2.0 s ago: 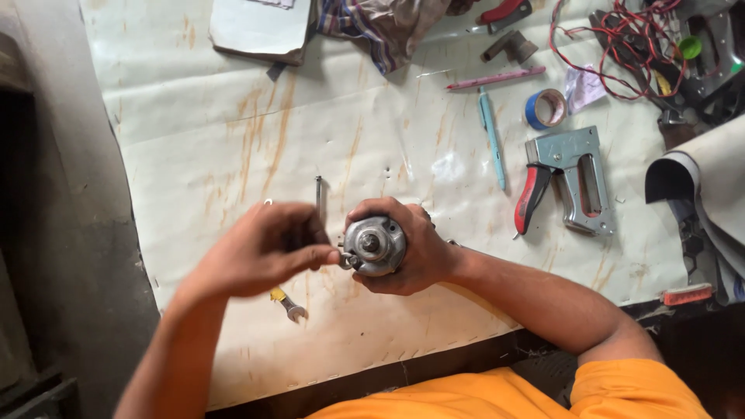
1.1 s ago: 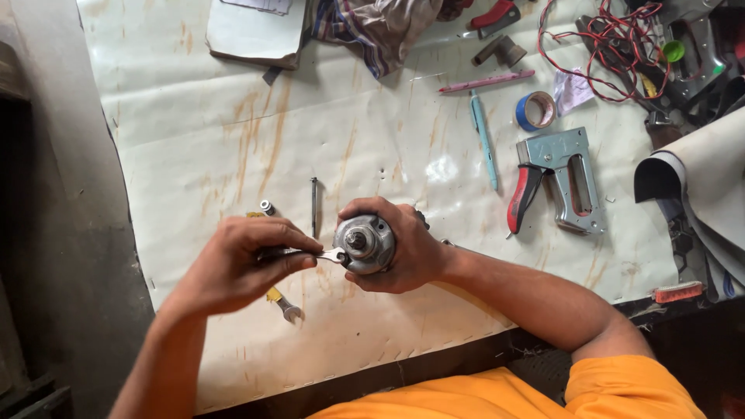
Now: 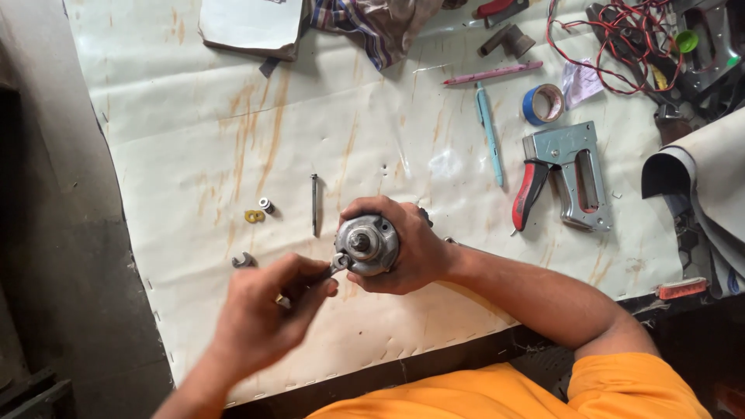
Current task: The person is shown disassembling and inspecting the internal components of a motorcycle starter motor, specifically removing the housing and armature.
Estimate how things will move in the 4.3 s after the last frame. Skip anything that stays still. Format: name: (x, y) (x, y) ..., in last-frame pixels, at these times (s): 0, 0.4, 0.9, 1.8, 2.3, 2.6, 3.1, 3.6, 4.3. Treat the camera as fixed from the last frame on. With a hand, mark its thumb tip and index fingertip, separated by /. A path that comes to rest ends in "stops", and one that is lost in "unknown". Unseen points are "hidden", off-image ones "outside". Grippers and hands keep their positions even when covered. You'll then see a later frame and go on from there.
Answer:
small silver open-end wrench: (311, 283) (367, 303) (363, 308) (295, 274) (309, 244) (309, 230) (313, 219) (321, 216) (322, 283)
left hand: (335, 291)/(330, 279) (369, 297)/(367, 298) (364, 301)/(370, 310) (309, 279)/(317, 279) (323, 243)/(307, 245) (320, 241)/(313, 229) (323, 234)/(308, 220) (329, 236)/(315, 226) (323, 279)/(316, 305)

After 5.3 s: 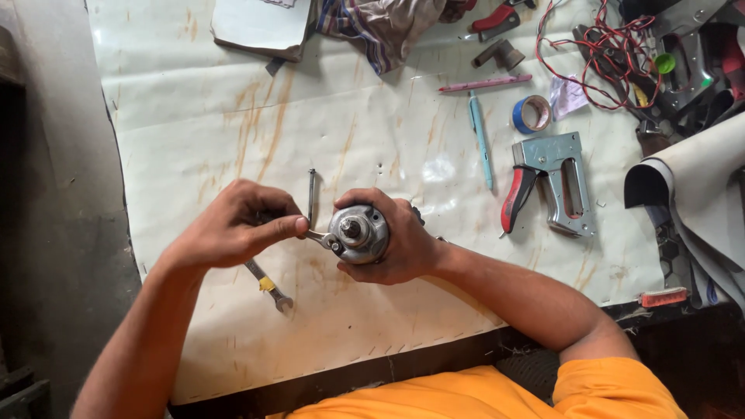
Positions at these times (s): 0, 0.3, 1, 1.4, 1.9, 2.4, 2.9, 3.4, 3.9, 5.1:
grey metal starter motor: (359, 233) (361, 234) (358, 228) (361, 231) (364, 232) (363, 231) (369, 233) (375, 234) (356, 247) (374, 228)
small silver open-end wrench: (297, 229) (306, 217) (386, 319) (273, 250) (308, 259) (320, 263) (328, 262) (320, 246) (309, 259) (313, 214)
long steel hex-head bolt: (335, 246) (337, 246) (334, 240) (337, 244) (342, 245) (341, 244) (347, 241) (348, 239) (328, 248) (347, 234)
left hand: (305, 223)/(294, 234) (321, 224)/(313, 221) (378, 305)/(383, 317) (306, 260)/(307, 250) (335, 251)/(335, 240) (338, 248)/(331, 233) (339, 258)/(341, 237) (346, 249)/(337, 240) (325, 250)/(320, 242) (324, 231)/(327, 217)
right hand: (342, 268)/(340, 203) (343, 269)/(343, 204) (340, 261)/(341, 198) (343, 264)/(344, 201) (343, 264)/(345, 202) (344, 259)/(345, 200) (347, 258)/(353, 199) (345, 253)/(366, 198) (345, 272)/(362, 212) (369, 260)/(357, 198)

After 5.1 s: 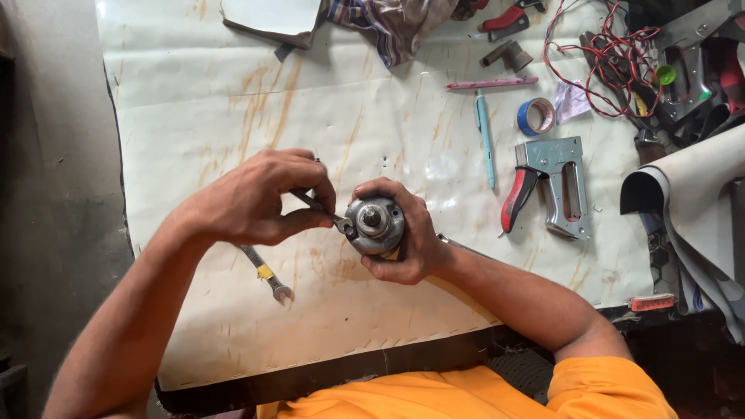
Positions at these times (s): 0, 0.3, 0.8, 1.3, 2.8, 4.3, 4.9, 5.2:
small silver open-end wrench: (314, 206) (321, 204) (333, 202) (314, 231) (395, 278) (309, 216) (394, 320) (303, 267)
long steel hex-head bolt: (348, 228) (347, 229) (345, 236) (347, 240) (340, 240) (339, 237) (339, 238) (343, 242)
left hand: (325, 225)/(328, 210) (330, 223)/(334, 212) (325, 230)/(331, 223) (335, 247)/(333, 243) (398, 306)/(395, 266) (321, 230)/(320, 218) (386, 300)/(388, 304) (336, 252)/(337, 233)
right hand: (368, 256)/(360, 193) (365, 256)/(358, 192) (369, 257)/(356, 194) (360, 261)/(357, 197) (347, 255)/(350, 195) (349, 261)/(350, 197) stops

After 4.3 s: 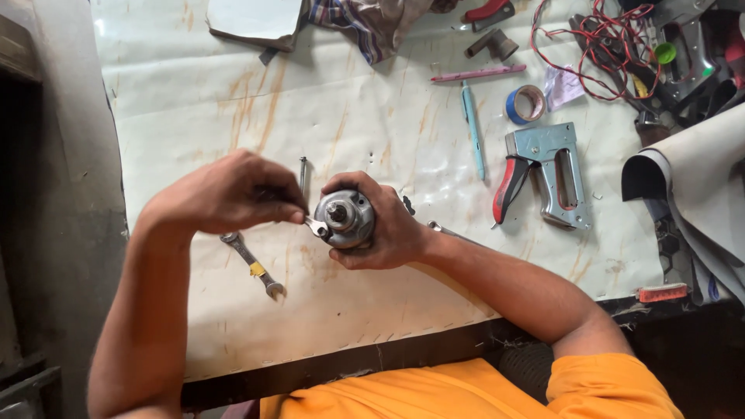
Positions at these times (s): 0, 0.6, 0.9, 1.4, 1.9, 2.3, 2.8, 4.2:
grey metal starter motor: (346, 219) (344, 219) (345, 220) (343, 218) (339, 238) (329, 274) (332, 305) (356, 225)
small silver open-end wrench: (291, 211) (375, 310) (282, 259) (287, 253) (267, 243) (262, 267) (282, 269) (359, 238)
long steel hex-head bolt: (321, 230) (320, 231) (321, 234) (322, 231) (313, 237) (309, 263) hidden hidden
left hand: (302, 223)/(303, 213) (367, 290)/(371, 294) (315, 244)/(314, 226) (319, 234)/(316, 225) (308, 238)/(311, 233) (302, 266)/(302, 262) (314, 293)/(313, 292) (352, 231)/(341, 226)
right hand: (332, 254)/(328, 190) (330, 253)/(327, 188) (329, 255)/(326, 191) (328, 251)/(327, 188) (319, 257)/(342, 201) (331, 292)/(327, 237) (340, 331)/(315, 265) (339, 254)/(352, 194)

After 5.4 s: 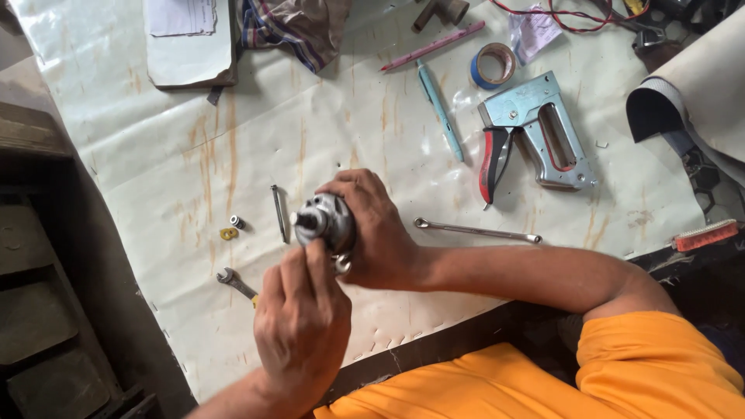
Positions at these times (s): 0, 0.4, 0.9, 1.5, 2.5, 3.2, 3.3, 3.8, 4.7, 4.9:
grey metal starter motor: (328, 225) (324, 242) (322, 250) (328, 246) (320, 255) (327, 248) (328, 251) (322, 261) (325, 272) (324, 273)
small silver open-end wrench: (341, 267) (304, 280) (281, 306) (289, 311) (270, 290) (278, 294) (284, 307) hidden hidden hidden
long steel hex-head bolt: hidden hidden (297, 268) (311, 267) (309, 262) (309, 256) (308, 260) (309, 267) (305, 270) (302, 276)
left hand: (316, 263)/(314, 239) (297, 274)/(288, 260) (302, 274)/(290, 255) (318, 275)/(303, 255) (315, 276)/(301, 267) (315, 276)/(298, 255) (313, 274)/(299, 253) (313, 279)/(303, 266) (307, 283)/(303, 265) (302, 282)/(302, 263)
right hand: (320, 251)/(326, 188) (320, 280)/(299, 214) (322, 283)/(298, 227) (326, 277)/(302, 224) (309, 288)/(294, 225) (317, 279)/(308, 215) (317, 279)/(306, 218) (312, 280)/(303, 233) (318, 287)/(298, 242) (320, 296)/(297, 242)

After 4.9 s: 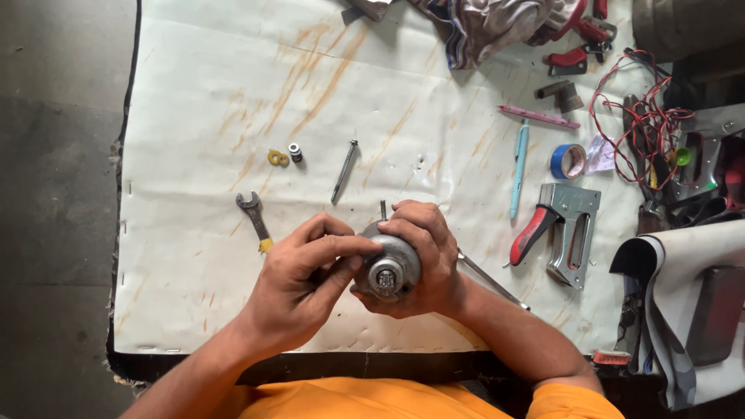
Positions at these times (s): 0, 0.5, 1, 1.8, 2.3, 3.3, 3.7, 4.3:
grey metal starter motor: (388, 264) (387, 267) (386, 267) (381, 269) (378, 269) (383, 265) (388, 260) (415, 226)
small silver open-end wrench: hidden hidden hidden (302, 267) (303, 267) (306, 269) (327, 237) (354, 193)
long steel hex-head bolt: (365, 256) (366, 256) (363, 256) (359, 262) (355, 263) (360, 256) (365, 249) (395, 202)
left hand: (359, 262)/(375, 244) (358, 267)/(367, 248) (356, 269)/(356, 247) (350, 274)/(359, 258) (347, 279)/(354, 256) (350, 271)/(361, 244) (357, 259)/(372, 241) (394, 213)/(400, 203)
right hand: (353, 281)/(389, 221) (349, 274)/(386, 226) (349, 270)/(384, 226) (347, 272)/(378, 231) (346, 273)/(376, 232) (347, 277)/(381, 225) (352, 278)/(388, 218) (396, 260)/(400, 192)

